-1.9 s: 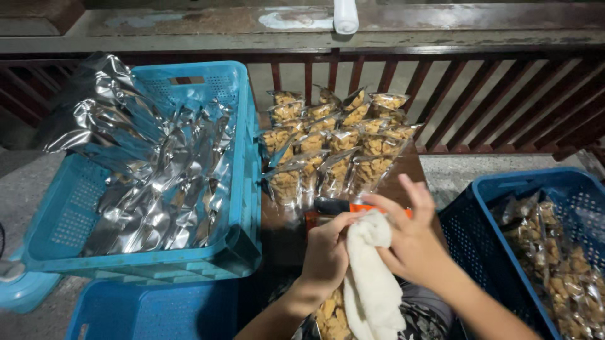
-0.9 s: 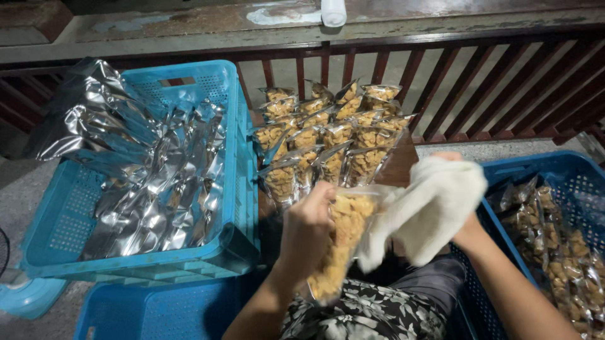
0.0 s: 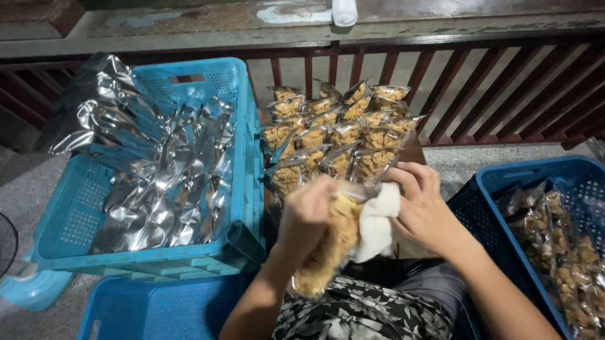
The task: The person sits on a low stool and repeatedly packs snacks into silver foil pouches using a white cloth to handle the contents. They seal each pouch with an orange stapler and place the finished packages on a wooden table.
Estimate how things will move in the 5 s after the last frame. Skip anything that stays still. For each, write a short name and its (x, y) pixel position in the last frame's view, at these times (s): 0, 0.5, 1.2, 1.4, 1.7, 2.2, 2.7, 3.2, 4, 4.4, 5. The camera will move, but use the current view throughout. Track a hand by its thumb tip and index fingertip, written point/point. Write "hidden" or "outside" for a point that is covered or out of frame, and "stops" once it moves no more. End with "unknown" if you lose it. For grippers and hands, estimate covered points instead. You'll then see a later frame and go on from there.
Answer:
white cloth: (378, 219) (388, 218) (368, 208) (351, 206) (379, 202) (363, 211) (364, 238) (355, 220) (362, 201) (341, 200) (345, 184)
foil snack pouch: (331, 238) (341, 226) (345, 186) (342, 168) (348, 183) (330, 172) (319, 173) (351, 170) (341, 155) (325, 177) (314, 175)
left hand: (333, 187)/(336, 195) (330, 174)/(337, 169) (343, 177)/(343, 153) (333, 190)/(354, 177) (350, 224)/(369, 190) (319, 199)/(346, 185) (287, 177)/(307, 160) (321, 175)/(347, 160) (338, 134)/(347, 122) (314, 169)/(322, 160) (347, 192)/(338, 167)
right hand: (382, 214)/(378, 197) (385, 195)/(385, 186) (344, 235)/(340, 214) (333, 218)/(344, 193) (370, 160)/(367, 150) (333, 204)/(360, 166) (367, 215)/(368, 198) (352, 203)/(359, 181) (367, 164)/(362, 157) (337, 167)/(331, 167) (341, 183)/(347, 160)

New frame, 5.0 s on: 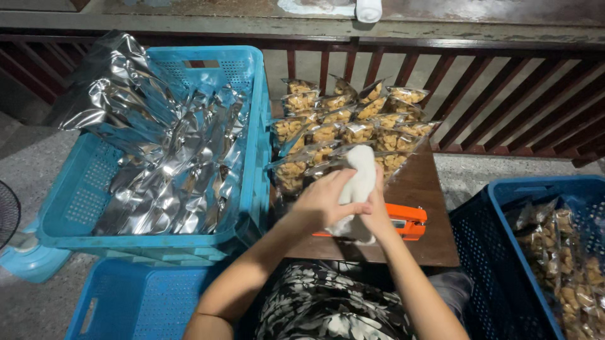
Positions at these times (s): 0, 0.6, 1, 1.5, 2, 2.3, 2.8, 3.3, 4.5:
white cloth: (357, 189) (323, 246) (326, 203) (330, 200) (345, 201) (407, 245) (406, 258) (413, 264) (375, 243)
foil snack pouch: (102, 119) (102, 119) (102, 119) (119, 112) (167, 123) (365, 206) (352, 267) (351, 267) (342, 286)
left hand: (359, 197)/(352, 172) (362, 216)/(369, 209) (310, 169)/(318, 160) (78, 104)/(75, 115) (214, 153)/(219, 161) (390, 234)/(380, 227) (373, 215)/(358, 211) (360, 201)/(349, 212) (350, 219)/(361, 209)
right hand: (353, 188)/(360, 165) (327, 212)/(327, 202) (318, 205)/(315, 197) (323, 191)/(321, 185) (342, 205)/(339, 193) (382, 230)/(380, 212) (391, 230)/(387, 216) (390, 239)/(381, 216) (364, 242)/(370, 188)

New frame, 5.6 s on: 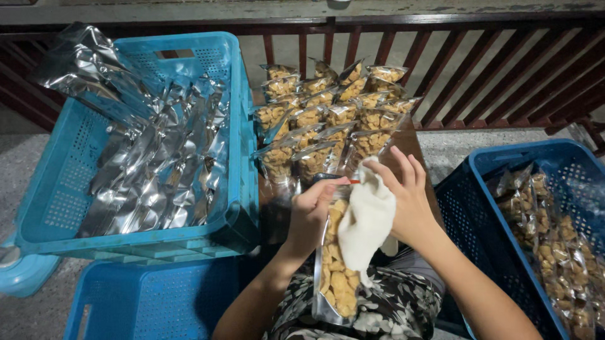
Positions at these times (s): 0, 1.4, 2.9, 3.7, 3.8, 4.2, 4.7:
white cloth: (365, 219) (395, 206) (375, 208) (412, 201) (407, 208) (426, 218) (406, 217)
foil snack pouch: (338, 255) (343, 223) (328, 157) (397, 176) (392, 161) (367, 148) (360, 143)
left hand: (332, 186)/(344, 181) (319, 162)/(329, 166) (316, 162)/(341, 147) (404, 189)/(397, 169) (394, 162)/(390, 152) (386, 136)/(387, 112) (360, 125)/(367, 113)
right hand: (364, 205)/(361, 185) (377, 201)/(382, 186) (370, 216)/(384, 188) (390, 195)/(406, 171) (383, 205)/(395, 182) (422, 208)/(429, 203) (406, 203)/(410, 195)

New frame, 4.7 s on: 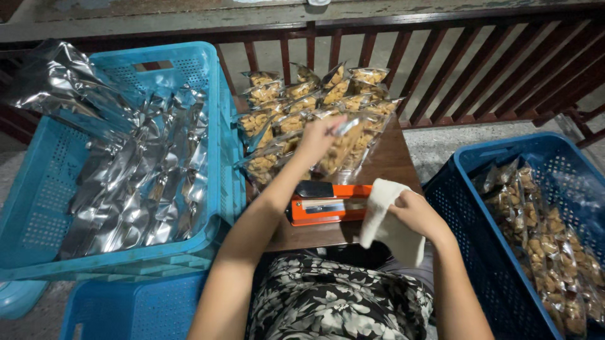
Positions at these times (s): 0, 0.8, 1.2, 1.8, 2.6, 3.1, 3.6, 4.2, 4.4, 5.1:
white cloth: (389, 222) (354, 186) (344, 189) (295, 195) (400, 202) (392, 279) (394, 252) (371, 263) (372, 268) (379, 262)
foil snack pouch: (342, 149) (330, 168) stops
foil snack pouch: (61, 94) (61, 94) (61, 94) (38, 94) (337, 189) (360, 261) (349, 263) (342, 271) (344, 274) (351, 267)
left hand: (338, 133)/(344, 120) (295, 127)/(289, 111) (129, 90)/(122, 83) (8, 87)/(15, 97) (385, 242)/(381, 230) (376, 191)/(370, 192) (368, 209)/(363, 196) (348, 207)/(362, 198) (352, 208)/(365, 202) (346, 206)/(359, 196)
right hand: (388, 208)/(392, 199) (364, 183)/(368, 170) (353, 177)/(379, 169) (306, 176)/(310, 167) (382, 219)/(368, 200) (409, 227)/(406, 213) (397, 226)/(407, 204) (378, 223)/(378, 205) (380, 223)/(379, 206) (376, 220)/(382, 205)

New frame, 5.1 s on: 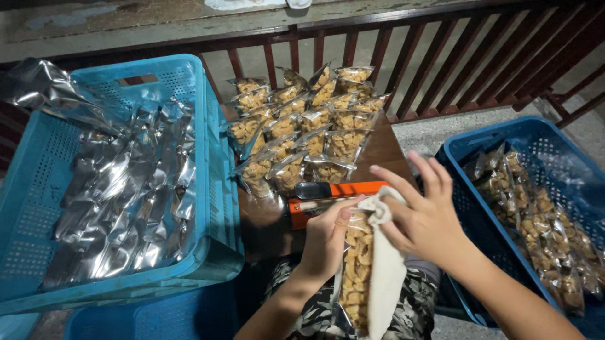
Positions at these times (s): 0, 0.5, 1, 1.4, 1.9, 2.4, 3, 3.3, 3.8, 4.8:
white cloth: (385, 260) (394, 264) (426, 235) (388, 263) (396, 243) (377, 244) (375, 203) (347, 224) (362, 231) (371, 237)
foil snack pouch: (357, 266) (363, 272) (376, 257) (363, 273) (358, 236) (357, 194) (352, 187) (334, 170) (344, 186) (353, 169)
left hand: (348, 207)/(361, 196) (354, 213)/(369, 204) (359, 208)/(356, 213) (353, 207)/(365, 200) (347, 174)/(352, 172) (351, 163)/(336, 149) (348, 215)/(353, 174) (329, 193)/(359, 176) (344, 201)/(359, 186) (321, 166)/(316, 157)
right hand: (379, 219)/(383, 203) (394, 226)/(401, 209) (415, 204)/(422, 179) (382, 211)/(375, 196) (402, 204)/(407, 195) (382, 213)/(372, 201) (362, 158)/(383, 136) (346, 194)/(346, 167) (340, 195)/(329, 175) (374, 220)/(385, 203)

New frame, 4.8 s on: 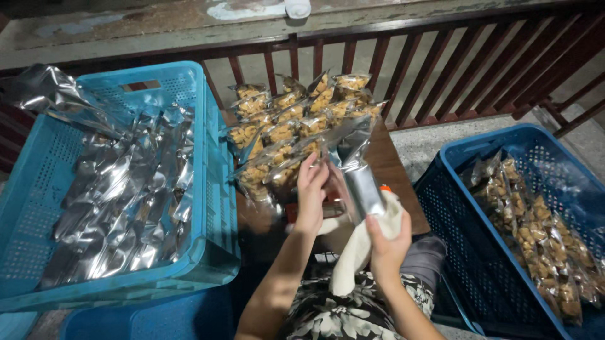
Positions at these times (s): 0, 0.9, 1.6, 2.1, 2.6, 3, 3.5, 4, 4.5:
white cloth: (369, 236) (387, 229) (406, 194) (393, 198) (345, 189) (260, 154) (244, 166) (247, 167) (289, 161)
foil snack pouch: (354, 170) (405, 163) (366, 160) (350, 165) (343, 162) (338, 160) (338, 160) (338, 160) hidden
foil snack pouch: (59, 98) (59, 98) (59, 98) (59, 98) (59, 98) (59, 98) (32, 89) (35, 89) (46, 91)
left hand: (320, 166)/(316, 157) (403, 152)/(400, 144) (355, 146)/(370, 137) (360, 161)/(360, 140) (327, 129)/(329, 122) (151, 100)/(149, 95) (40, 102)/(36, 109) (57, 96)/(49, 102) (63, 102)/(65, 114)
right hand: (372, 219)/(383, 203) (399, 204)/(426, 185) (388, 155)/(390, 150) (382, 158)/(382, 158) (347, 167)/(331, 169) (250, 146)/(241, 145) (235, 155)/(231, 154) (246, 153)/(242, 151) (274, 156)/(270, 153)

